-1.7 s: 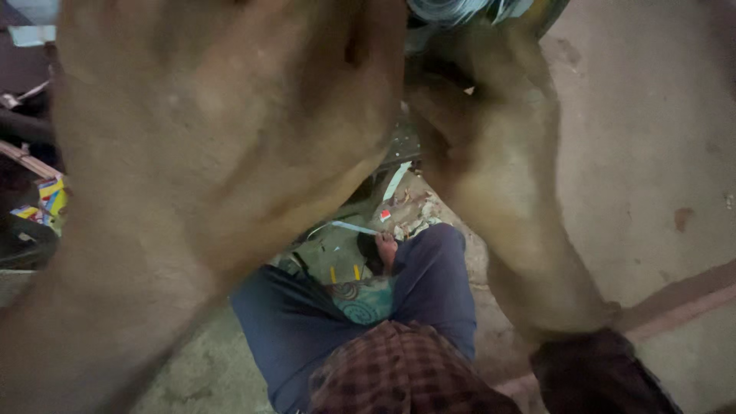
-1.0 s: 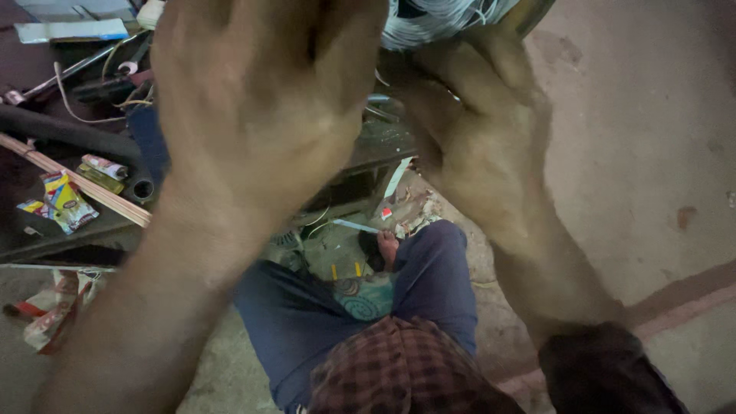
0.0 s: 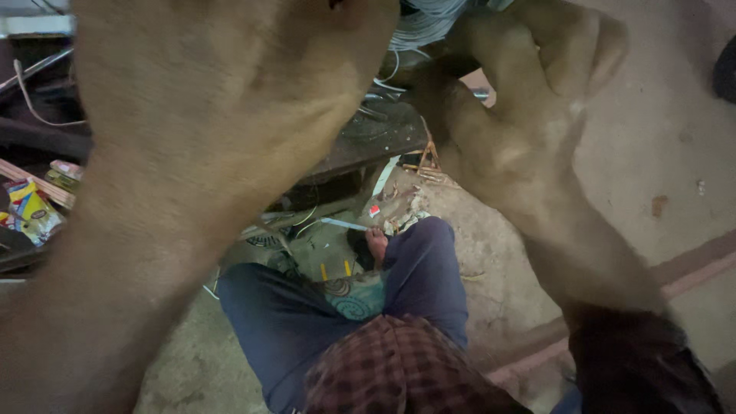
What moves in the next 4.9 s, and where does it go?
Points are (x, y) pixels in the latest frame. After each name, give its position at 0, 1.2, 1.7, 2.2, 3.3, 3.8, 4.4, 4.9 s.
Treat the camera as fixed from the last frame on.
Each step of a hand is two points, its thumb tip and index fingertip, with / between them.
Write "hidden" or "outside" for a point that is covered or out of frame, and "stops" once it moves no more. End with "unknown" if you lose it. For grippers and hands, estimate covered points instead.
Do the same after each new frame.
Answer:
left hand: outside/(295, 23) outside outside/(330, 9) (327, 0)/(330, 15) (307, 31)/(310, 17) (332, 34)/(329, 21) (318, 36)/(315, 24) outside
right hand: (433, 85)/(446, 80) (463, 86)/(470, 49) (446, 70)/(457, 38) (455, 62)/(469, 36) (431, 97)/(458, 48) (416, 116)/(465, 45) (429, 80)/(455, 14) (397, 126)/(415, 81)

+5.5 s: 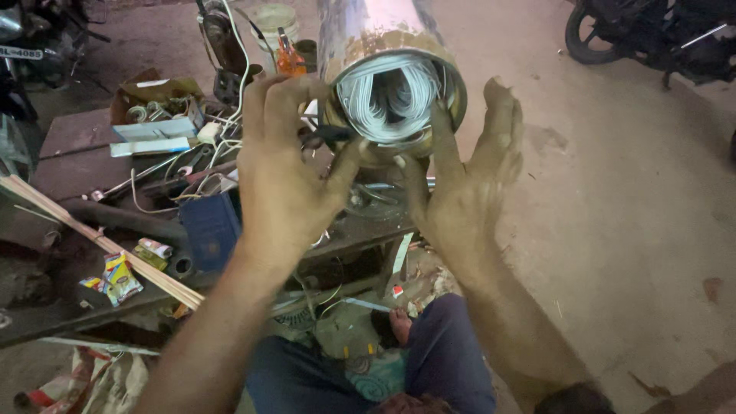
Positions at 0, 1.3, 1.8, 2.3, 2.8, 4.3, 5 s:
black taped cable with yellowish tail: (328, 135) (309, 176) (387, 129) (392, 162) (436, 69) (453, 110) (436, 137)
left hand: (352, 142)/(312, 88) (291, 143)/(277, 73) (351, 132)/(302, 58) (350, 133)/(312, 58) (360, 127)/(314, 55) (327, 153)/(337, 105) (325, 137)/(329, 104)
right hand: (405, 160)/(436, 108) (303, 260)/(289, 244) (459, 196)/(475, 170) (518, 147)/(523, 132) (540, 108)/(551, 103) (504, 142)/(506, 137) (452, 112)/(473, 94)

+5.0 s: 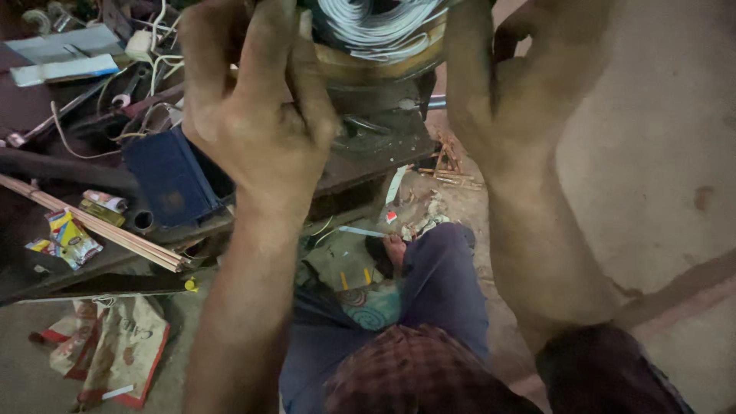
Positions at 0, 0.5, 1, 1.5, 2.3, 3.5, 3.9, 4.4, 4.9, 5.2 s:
black taped cable with yellowish tail: (457, 50) (443, 84) (423, 177) (389, 218) stops
thin yellow binding strip: hidden hidden hidden hidden hidden (349, 288) (374, 268) (483, 245) (449, 303) (331, 318)
left hand: (290, 48)/outside (317, 80)/(281, 21) (325, 205)/(315, 198) (306, 207)/(311, 213) (354, 226)/(353, 230) (275, 248)/(294, 262) (244, 245)/(264, 264) (278, 256)/(273, 264) (312, 264)/(292, 232) (324, 271)/(316, 262)
right hand: (471, 0)/outside (437, 80)/(500, 45) (400, 195)/(448, 110) (393, 286)/(393, 272) (352, 218)/(362, 194) (398, 293)/(406, 289) (540, 228)/(539, 225) outside (503, 372)/(493, 363) (386, 366)/(378, 346)

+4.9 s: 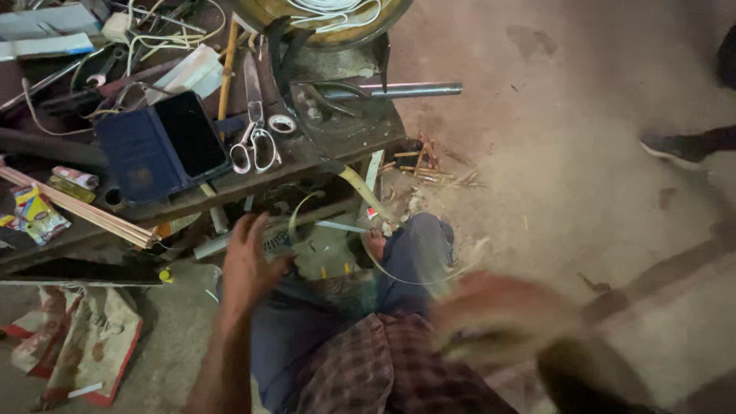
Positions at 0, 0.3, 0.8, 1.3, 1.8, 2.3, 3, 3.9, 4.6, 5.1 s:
thin yellow binding strip: (420, 283) (306, 301) (321, 206) (322, 187) (326, 176) (314, 183) (341, 176) hidden (349, 190) (357, 176)
left hand: (290, 252)/(270, 220) (300, 256)/(293, 247) (330, 280)/(318, 249) (323, 203)/(321, 192) (314, 181)/(321, 174) (297, 191)/(297, 185) (289, 168)/(298, 152) (393, 169)/(406, 155) (342, 171)/(345, 152) (345, 170)/(344, 157)
right hand: (469, 347)/(460, 339) (359, 347)/(352, 328) (361, 203)/(353, 196) (338, 194)/(328, 182) (348, 189)/(324, 175) (341, 242)/(359, 189) (361, 207)/(354, 195) (301, 170)/(302, 129) (366, 167)/(360, 162) (369, 161)/(358, 142)

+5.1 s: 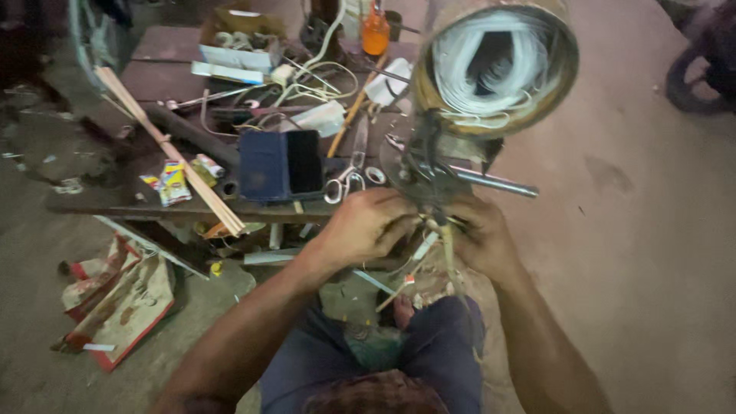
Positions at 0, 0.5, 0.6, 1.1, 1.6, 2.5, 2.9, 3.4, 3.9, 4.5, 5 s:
thin yellow binding strip: (420, 236) (416, 184) (420, 173) (457, 166) (616, 186) (584, 225) (598, 236) (587, 245) (561, 251) (543, 251) (582, 264)
phone in blue flip case: (281, 166) (281, 166) (281, 166) (281, 166) (281, 166) (301, 154) (302, 153) (306, 155) (301, 145) (313, 144) (334, 152)
left hand: (411, 228)/(415, 217) (388, 184)/(385, 180) (387, 172)/(383, 168) (386, 148)/(377, 131) (343, 212)/(338, 209) (343, 220)/(345, 185) (348, 218)/(342, 186) (346, 198)/(323, 166) (329, 171)/(310, 137) (333, 175)/(321, 141) (296, 141)/(296, 136)
right hand: (434, 227)/(430, 208) (439, 205)/(438, 178) (446, 196)/(444, 171) (490, 183)/(488, 170) (637, 240)/(630, 235) (606, 259)/(609, 253) (623, 275)/(626, 274) (609, 281)/(616, 279) (587, 285)/(589, 281) (567, 279)/(568, 278) (607, 300)/(616, 305)

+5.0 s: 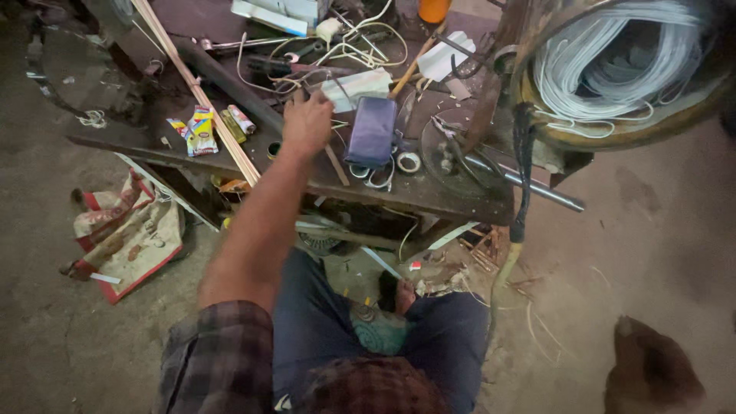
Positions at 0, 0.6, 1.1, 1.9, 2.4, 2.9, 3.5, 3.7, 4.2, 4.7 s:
thin yellow binding strip: (606, 287) (579, 285) (586, 288) (603, 194) (565, 121) (549, 99) (546, 87) (551, 82) (532, 77) (524, 66)
green-handled screwdriver: (336, 124) (324, 124) (315, 94) (381, 160) (473, 138) (463, 107) (429, 88) (434, 97) (441, 96) (447, 94)
left hand: (331, 105)/(331, 101) (314, 120)/(324, 113) (320, 92)/(321, 75) (384, 186)/(348, 165) (476, 155)/(465, 161) (476, 110)/(458, 106) (392, 101)/(415, 108) (409, 116)/(418, 113) (423, 104)/(428, 115) (425, 110)/(423, 122)
right hand: (625, 329)/(632, 335) (597, 319)/(599, 317) (603, 324)/(604, 324) (619, 244)/(619, 249) (572, 166)/(583, 176) (555, 150)/(573, 153) (547, 137)/(565, 143) (548, 133)/(563, 142) (522, 138)/(537, 133) (519, 131)/(525, 123)

